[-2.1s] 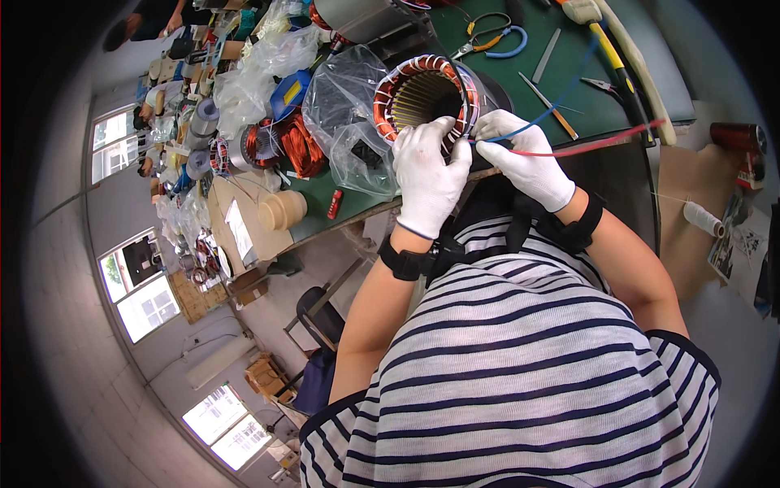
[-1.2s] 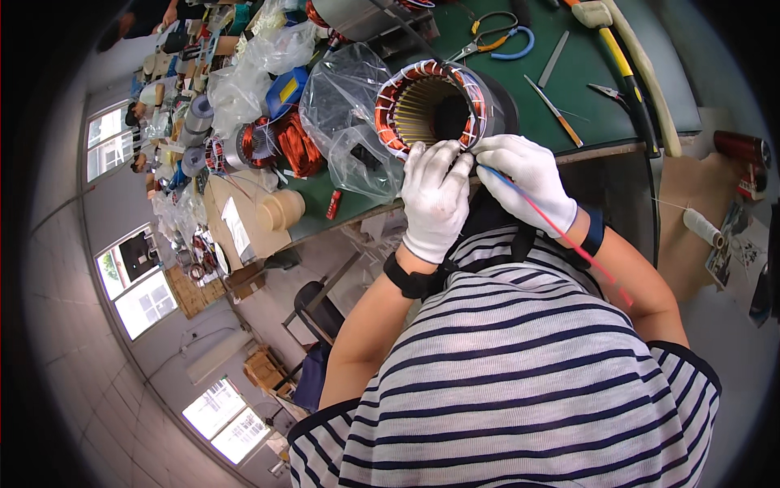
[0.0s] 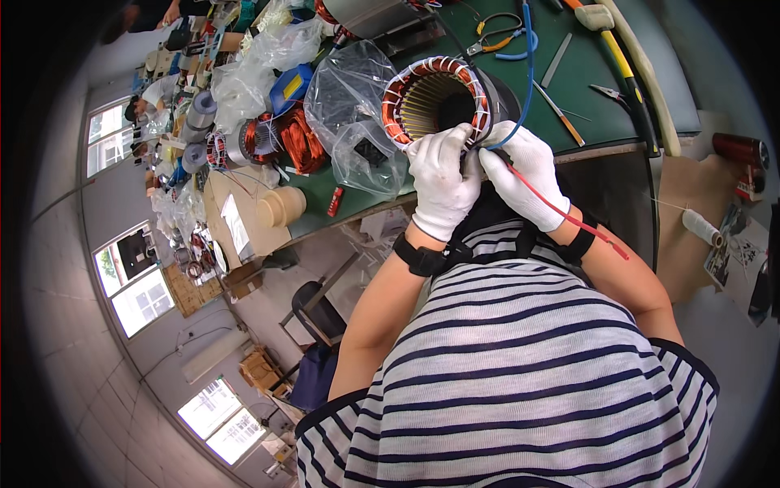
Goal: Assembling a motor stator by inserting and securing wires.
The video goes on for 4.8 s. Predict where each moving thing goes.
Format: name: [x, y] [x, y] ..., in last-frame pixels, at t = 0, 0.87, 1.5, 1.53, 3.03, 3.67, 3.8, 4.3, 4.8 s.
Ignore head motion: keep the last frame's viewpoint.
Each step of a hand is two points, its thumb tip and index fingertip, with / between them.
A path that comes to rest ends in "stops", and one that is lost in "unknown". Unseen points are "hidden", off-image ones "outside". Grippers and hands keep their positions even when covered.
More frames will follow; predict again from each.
copper-wound motor stator with lead wires: [439, 104] [440, 102] [451, 115] [448, 113] [442, 102] [450, 129] [442, 137] [430, 138] [429, 128]
left hand: [468, 153]/[468, 128] [472, 146]/[465, 124] [468, 112]/[474, 92] [466, 111]/[471, 92] [475, 146]/[466, 117] [468, 105]/[469, 90] [436, 86]/[444, 75] [377, 52]/[393, 34] [386, 22]/[391, 8]
right hand: [485, 153]/[483, 143] [488, 139]/[487, 131] [458, 122]/[463, 113] [457, 123]/[462, 113] [489, 140]/[478, 126] [458, 132]/[458, 123] [446, 122]/[448, 110] [429, 121]/[430, 107] [450, 118]/[457, 107]

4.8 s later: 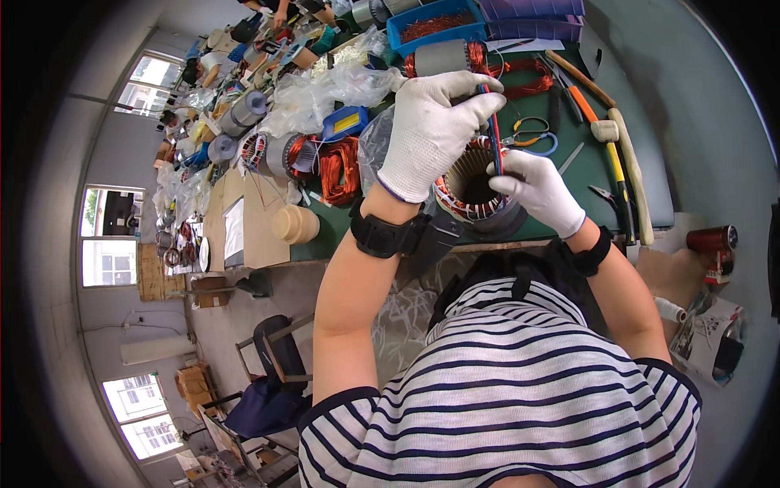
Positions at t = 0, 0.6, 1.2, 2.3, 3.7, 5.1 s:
copper-wound motor stator with lead wires: [477, 184] [487, 185] [480, 197] [477, 186] [494, 207] [517, 211]
left hand: [497, 100]/[499, 92] [498, 165]/[499, 159] [494, 169]/[501, 159] [482, 115]/[484, 104] [430, 206]/[427, 197] [455, 205]/[469, 208]
right hand: [492, 182]/[497, 177] [510, 214]/[509, 201] [488, 186]/[494, 179] [484, 187]/[484, 164] [578, 333]/[582, 337] [530, 174]/[522, 178]

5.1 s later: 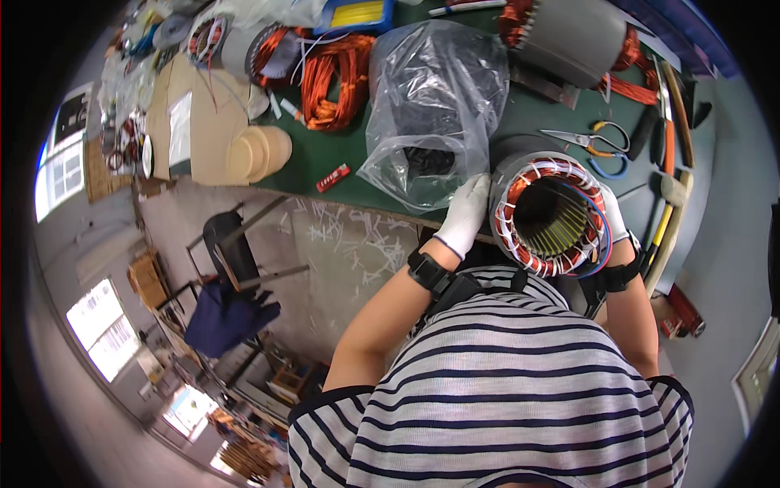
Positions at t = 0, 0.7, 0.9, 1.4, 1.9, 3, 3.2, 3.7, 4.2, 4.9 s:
copper-wound motor stator with lead wires: [548, 212] [545, 237] [497, 262] [338, 289] [285, 298] [259, 370] [248, 373] [223, 368] [203, 355] [209, 353]
left hand: [483, 177]/[496, 181] [478, 180]/[479, 177] [422, 208]/[432, 198] [296, 277]/[310, 265] [286, 304]/[293, 296] [265, 385]/[263, 380] [254, 388]/[253, 383] [224, 377]/[225, 375] [209, 365]/[208, 363] [216, 363]/[216, 362]
right hand: [580, 179]/[567, 173] [584, 229]/[570, 206] [551, 244]/[534, 227] [333, 252]/[325, 241] [265, 287]/[268, 292] [247, 357]/[247, 362] [238, 361]/[238, 367] [214, 357]/[214, 362] [194, 350]/[196, 354] [203, 347]/[205, 347]

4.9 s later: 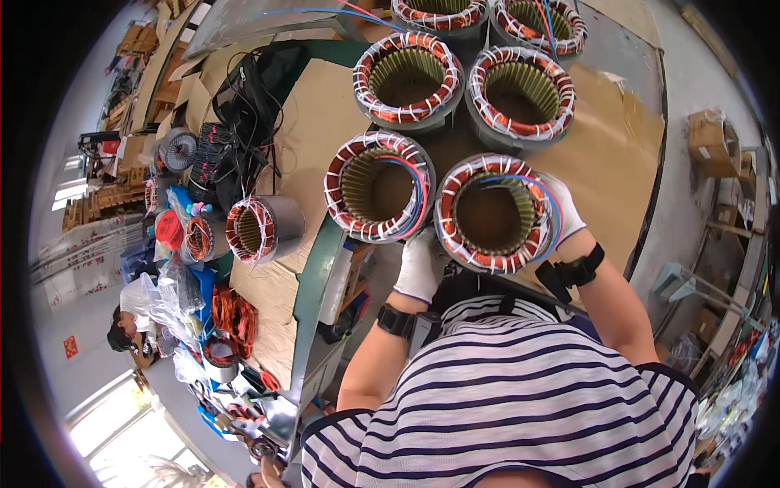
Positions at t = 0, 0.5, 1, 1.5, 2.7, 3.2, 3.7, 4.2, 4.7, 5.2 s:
copper-wound motor stator with lead wires: [497, 212] [489, 172] hidden hidden hidden hidden hidden hidden hidden hidden
left hand: [452, 247]/[451, 230] [476, 287]/[477, 285] [509, 455]/[509, 450] outside outside [627, 485]/[622, 486] outside outside outside outside
right hand: [526, 185]/[519, 183] [554, 367]/[547, 363] [462, 459]/[462, 451] outside outside outside outside outside outside outside

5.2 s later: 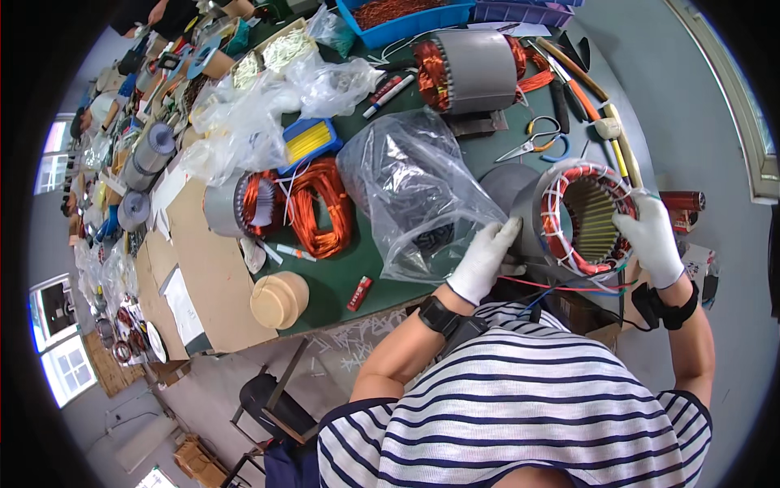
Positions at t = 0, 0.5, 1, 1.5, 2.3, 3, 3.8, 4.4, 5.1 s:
copper-wound motor stator with lead wires: [578, 221] [529, 213] stops
stool with plaid cushion: [541, 324] [541, 324] [551, 336] [564, 349] [531, 348] [550, 345] [568, 342] [553, 335] [546, 338]
left hand: [510, 220]/[519, 228] [468, 204]/[481, 211] [401, 312]/[395, 319] [419, 365]/[420, 361] [378, 330]/[378, 329] [467, 335]/[462, 329] [446, 284]/[422, 244] [441, 274]/[412, 235] [491, 283]/[493, 284]
right hand: [618, 217]/[618, 204] [562, 213]/[569, 213] [533, 323]/[534, 322] [576, 409]/[578, 403] outside [583, 324]/[583, 319] [566, 338]/[550, 342] [537, 332]/[542, 329] [545, 330]/[544, 335]

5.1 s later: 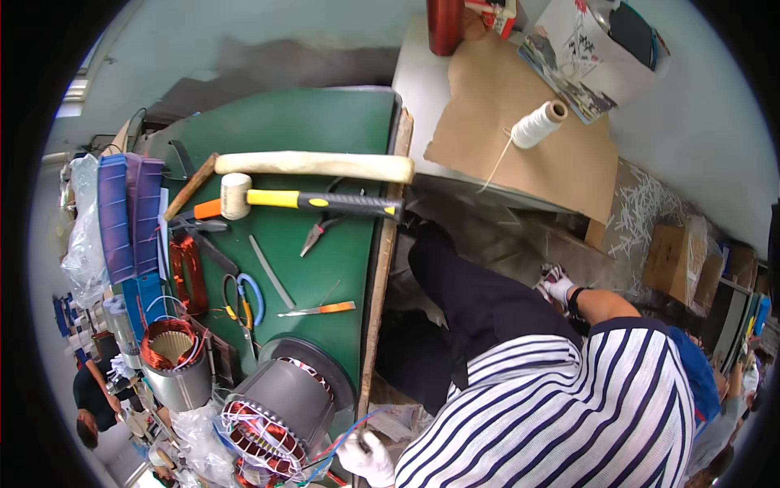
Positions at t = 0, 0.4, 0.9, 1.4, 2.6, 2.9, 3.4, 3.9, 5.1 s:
scissors with blue and yellow handles: [244, 307] [244, 307] [244, 307] [244, 307] [244, 307] [244, 307] [244, 307] [244, 307] [444, 247]
stool with plaid cushion: [551, 287] [541, 264] [558, 262] hidden [528, 273] [528, 273] [528, 273] hidden hidden
white binding string: [496, 165] [496, 165] hidden hidden [545, 173] [583, 193] [436, 35] [516, 242] [411, 274]
left hand: [358, 434]/[358, 436] [441, 374]/[432, 366] [400, 306]/[368, 290] [396, 301]/[361, 284] [517, 105]/[504, 76] [568, 163]/[582, 129] outside [422, 221]/[398, 198] [335, 274]/[324, 263]
right hand: [541, 283]/[548, 281] [528, 272]/[531, 274] [556, 284]/[554, 279] [535, 278]/[530, 275] [570, 209]/[560, 216] [597, 190]/[582, 199] [584, 263]/[584, 262] [566, 242]/[560, 242] [432, 276]/[405, 254]

